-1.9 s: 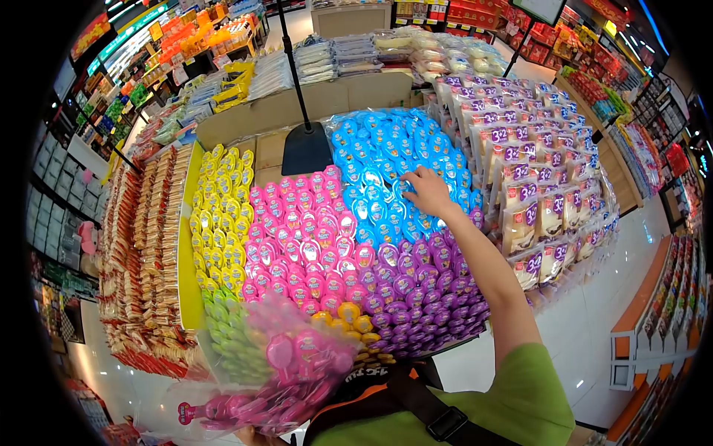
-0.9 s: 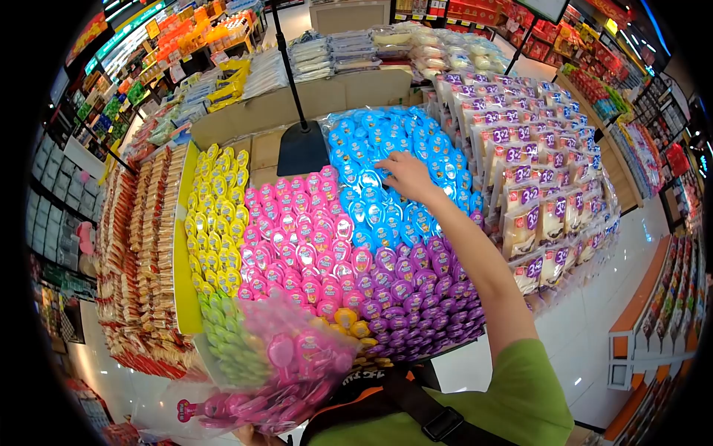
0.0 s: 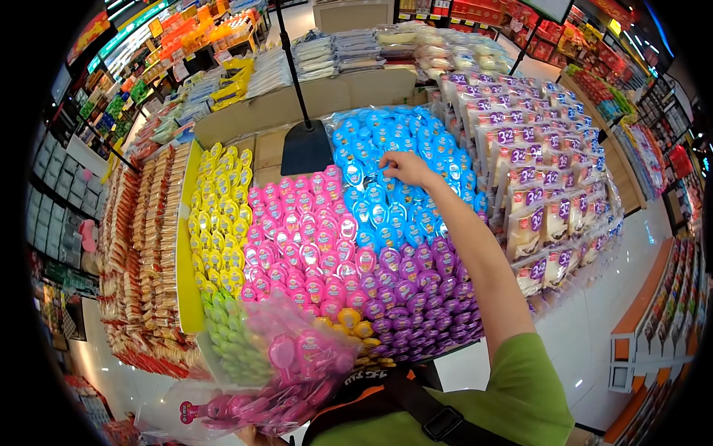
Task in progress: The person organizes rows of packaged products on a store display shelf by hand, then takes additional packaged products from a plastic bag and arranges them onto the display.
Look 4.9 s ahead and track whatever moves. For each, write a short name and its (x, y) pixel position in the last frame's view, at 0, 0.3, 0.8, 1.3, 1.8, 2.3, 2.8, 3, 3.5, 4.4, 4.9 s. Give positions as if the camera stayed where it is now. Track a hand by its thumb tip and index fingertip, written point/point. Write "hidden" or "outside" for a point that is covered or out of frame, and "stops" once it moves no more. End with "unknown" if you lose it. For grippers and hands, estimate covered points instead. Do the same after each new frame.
clear plastic bag of pink packets: (281, 374) (282, 372) (274, 375) (277, 369) (275, 368) (274, 365) (238, 419) (207, 391) (164, 306) (199, 324) (197, 330)
left hand: (237, 421)/(237, 409) (233, 419)/(233, 408) (237, 421)/(237, 410) (236, 416)/(237, 406) (237, 420)/(238, 413) (246, 420)/(229, 398) outside/(208, 435) (182, 430)/(169, 410) (145, 339)/(142, 324) (186, 347)/(181, 336) (181, 353)/(186, 348)
right hand: (384, 175)/(383, 167) (384, 177)/(382, 170) (361, 165)/(350, 141) (357, 168)/(352, 156) (413, 140)/(414, 129) (329, 251)/(313, 232) (275, 410)/(251, 366) (231, 377)/(227, 347) (140, 286)/(130, 264) (191, 340)/(179, 339) (192, 351)/(187, 346)

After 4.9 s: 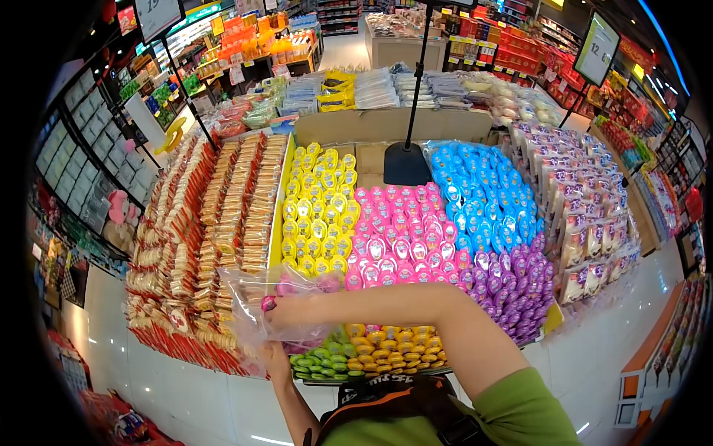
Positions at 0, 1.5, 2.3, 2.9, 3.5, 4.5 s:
clear plastic bag of pink packets: (284, 312) (263, 290) stops
pink spoon-shaped candy packet: hidden hidden hidden (343, 293) (356, 224) (358, 184)
left hand: (270, 332)/(273, 329) (362, 295)/(320, 263) (345, 273)/(342, 254) (333, 301)/(346, 293) (336, 320)/(355, 313) (348, 277)/(351, 267)
right hand: (284, 332)/(274, 326) (340, 288)/(336, 259) (350, 286)/(357, 251) (363, 296)/(356, 278) (359, 226)/(355, 215) (363, 178)/(362, 169)

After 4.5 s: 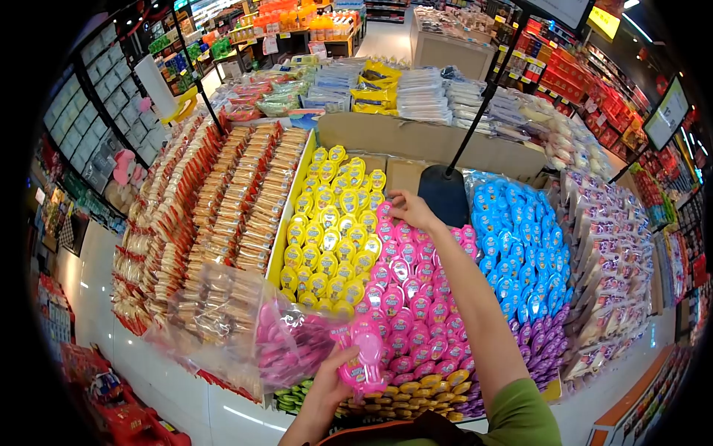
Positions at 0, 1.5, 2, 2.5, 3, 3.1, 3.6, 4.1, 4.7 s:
pink spoon-shaped candy packet: (365, 348) (411, 199) (403, 214) stops
pink spoon-shaped candy packet: hidden (354, 336) (354, 336) (354, 337) (364, 324) (371, 327) (434, 194) (423, 217) (423, 217)
pink spoon-shaped candy packet: hidden (357, 374) (357, 376) (355, 377) (366, 370) (371, 373) (374, 380) (378, 373) (377, 352)
pink spoon-shaped candy packet: hidden (338, 342) (338, 343) (337, 344) (346, 336) (351, 339) (363, 347) (359, 346) (346, 339)
pink spoon-shaped candy packet: hidden hidden hidden hidden hidden hidden hidden (367, 388) (366, 372)
left hand: (355, 350)/(359, 329) (351, 349)/(350, 332) (351, 350)/(349, 334) (349, 349)/(351, 335) (361, 341)/(370, 322) (365, 345)/(373, 322) (371, 356)/(376, 333) (365, 349)/(376, 348) (356, 333)/(371, 324)
right hand: (392, 207)/(392, 195) (411, 202)/(413, 186) (404, 214)/(402, 204) (393, 207)/(391, 198) (370, 320)/(365, 310) (377, 315)/(371, 302) (436, 190)/(436, 183) (424, 212)/(424, 201) (381, 339)/(367, 325)

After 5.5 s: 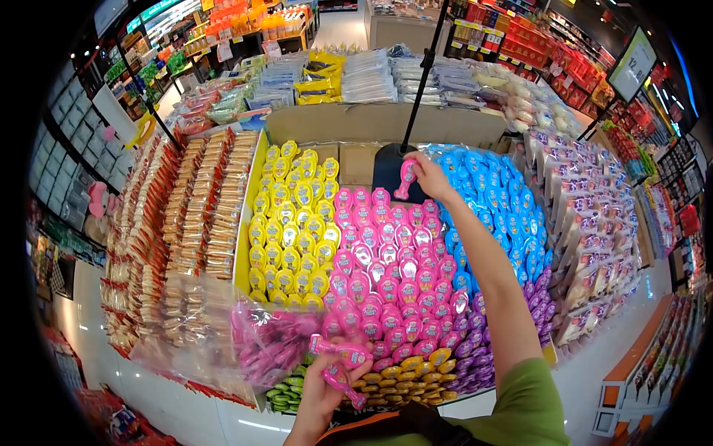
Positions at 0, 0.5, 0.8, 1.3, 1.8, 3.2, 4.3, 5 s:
pink spoon-shaped candy packet: (408, 175) (397, 197) stops
pink spoon-shaped candy packet: (343, 352) (344, 355) (344, 356) (346, 345) (354, 277) (412, 199) stops
pink spoon-shaped candy packet: (341, 384) (338, 386) (337, 387) (336, 376) (340, 377) (332, 353) (423, 170) (423, 185)
left hand: (338, 354)/(343, 339) (335, 358)/(342, 345) (337, 358)/(341, 346) (339, 349)/(337, 338) (328, 337)/(329, 326) (309, 333)/(319, 310) (322, 342)/(318, 323) (328, 345)/(324, 326)
right hand: (411, 167)/(407, 157) (397, 191)/(397, 186) (393, 193)/(391, 185) (371, 203)/(370, 198) (371, 274)/(364, 268) (349, 280)/(346, 274) (423, 163)/(420, 155) (420, 179)/(417, 177)

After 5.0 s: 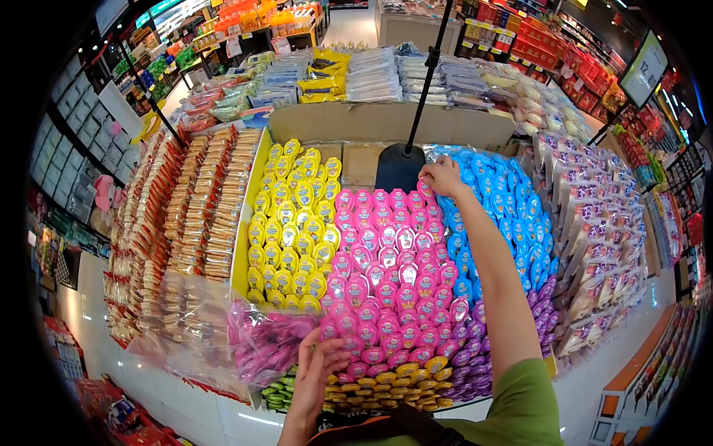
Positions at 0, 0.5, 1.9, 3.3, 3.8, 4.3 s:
clear plastic bag of pink packets: (225, 337) (225, 337) (249, 344) (248, 348) (247, 349) (238, 355)
left hand: (321, 349)/(318, 330) (317, 356)/(318, 337) (269, 366)/(262, 322) (275, 372)/(275, 323) (284, 383)/(282, 344) (243, 369)/(240, 338)
right hand: (424, 182)/(422, 179) (431, 186)/(431, 184) (287, 392)/(292, 353) (283, 400)/(283, 363) (282, 402)/(285, 364) (280, 389)/(280, 352)

